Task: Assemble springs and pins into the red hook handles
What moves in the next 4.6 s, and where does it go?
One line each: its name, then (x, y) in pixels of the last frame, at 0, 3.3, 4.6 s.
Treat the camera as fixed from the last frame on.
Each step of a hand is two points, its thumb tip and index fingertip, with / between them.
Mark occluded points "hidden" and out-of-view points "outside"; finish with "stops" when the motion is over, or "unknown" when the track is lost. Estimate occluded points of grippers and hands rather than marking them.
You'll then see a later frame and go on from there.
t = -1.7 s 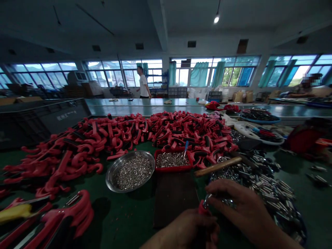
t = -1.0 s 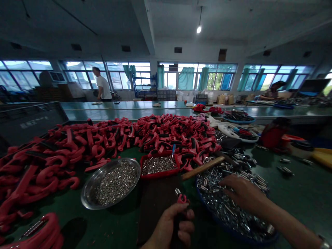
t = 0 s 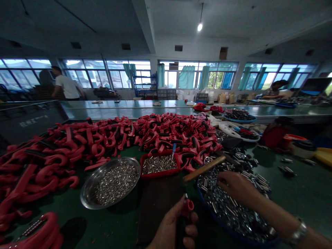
red and black hook handle: (184, 214) (152, 198) (157, 208)
metal coil spring: (186, 197) (150, 185) (161, 194)
left hand: (185, 197)/(190, 207) (156, 193)/(161, 192) (171, 235)/(170, 215)
right hand: (218, 183)/(215, 186) (163, 194)/(165, 212) (171, 213)/(168, 206)

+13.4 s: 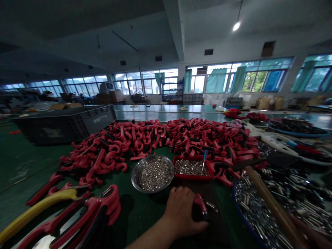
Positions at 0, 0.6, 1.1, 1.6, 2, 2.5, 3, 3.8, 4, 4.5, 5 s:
red and black hook handle: (200, 203) hidden hidden (211, 210) (208, 217) (209, 223) (203, 223) (202, 230) (200, 227) (205, 216) (199, 215)
red and black hook handle: (140, 158) (140, 158) (148, 153) (167, 173) (195, 192) (197, 199) (195, 207) (195, 212) (202, 213) (201, 194) (201, 193)
metal coil spring: (211, 206) hidden hidden (222, 192) (219, 199) (215, 203) (203, 202) (204, 212) (206, 217) (208, 201) (204, 202)
left hand: (208, 225)/(196, 199) (200, 192)/(197, 193) (147, 154)/(145, 151) (171, 163)/(177, 165) (196, 181)/(206, 197) (205, 195)/(211, 204) (189, 193)/(194, 194) (191, 196)/(195, 201) (198, 203)/(204, 219) (217, 225)/(194, 184) (209, 238)/(202, 187)

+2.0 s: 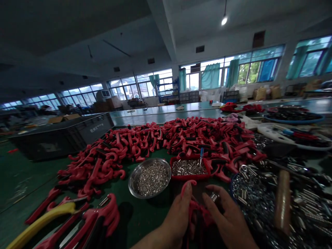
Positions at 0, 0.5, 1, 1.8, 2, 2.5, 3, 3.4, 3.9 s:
red and black hook handle: (204, 217) (205, 224) (199, 224) (200, 231) (197, 228) (201, 217) (197, 216) (185, 212) (185, 212)
red and black hook handle: (188, 194) (190, 201) (190, 208) (191, 213) (198, 214) (197, 194) (198, 193) (188, 197) (188, 197)
metal coil spring: (214, 198) (210, 202) (198, 202) (201, 212) (203, 217) (203, 201) (201, 202) (201, 205) (201, 205)
left hand: (187, 182)/(200, 197) (196, 196)/(205, 204) (182, 195)/(189, 195) (185, 198)/(191, 202) (190, 205)/(199, 220) (211, 225)/(189, 185) (206, 239)/(198, 187) (179, 170)/(178, 168) (183, 165)/(179, 166)
right hand: (205, 195)/(205, 190) (205, 205)/(202, 187) (194, 209)/(190, 203) (197, 219)/(193, 221) (202, 229)/(195, 219) (195, 199)/(188, 200) (205, 173)/(203, 176) (188, 168)/(189, 166) (191, 166)/(194, 166)

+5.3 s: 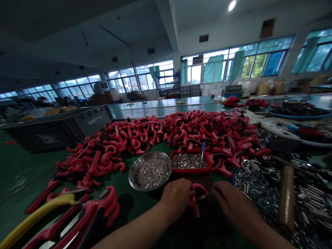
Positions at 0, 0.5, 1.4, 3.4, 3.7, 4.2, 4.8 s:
red and black hook handle: (193, 206) (194, 208) (196, 207) (197, 207) (194, 191) (190, 190) (189, 189)
red and black hook handle: (196, 188) (196, 188) (196, 187) (195, 193) (199, 213) (199, 208) (199, 206)
metal coil spring: (202, 197) (202, 198) (203, 196) (206, 202) (206, 186) (199, 188) (199, 188)
left hand: (194, 191)/(192, 191) (208, 237)/(195, 190) (205, 232)/(193, 185) (184, 213)/(199, 199) (197, 194)/(201, 202) (190, 195)/(183, 178) (189, 193)/(185, 179)
right hand: (215, 190)/(212, 194) (215, 193)/(206, 191) (245, 199)/(237, 183) (258, 207)/(244, 185) (209, 188)/(203, 188) (203, 149)/(206, 147) (198, 149)/(200, 150)

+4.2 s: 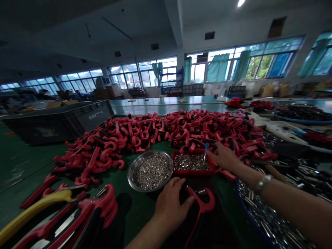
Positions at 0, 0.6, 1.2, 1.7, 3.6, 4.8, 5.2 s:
red and black hook handle: (192, 194) (190, 192) (192, 194) (191, 195) (185, 205) (194, 199) (194, 198)
blue-handled awl: (206, 149) (204, 150) (222, 188) (219, 189) (203, 151) stops
left hand: (192, 200)/(185, 181) (191, 197)/(187, 182) (190, 194)/(187, 182) (186, 194)/(186, 182) (154, 172)/(155, 171) (191, 192)/(195, 193) (190, 193)/(194, 193)
right hand: (206, 151)/(210, 149) (201, 151)/(203, 151) (209, 188)/(212, 188) (204, 187)/(210, 188) (159, 169)/(161, 168) (206, 185)/(204, 182) (207, 185)/(204, 182)

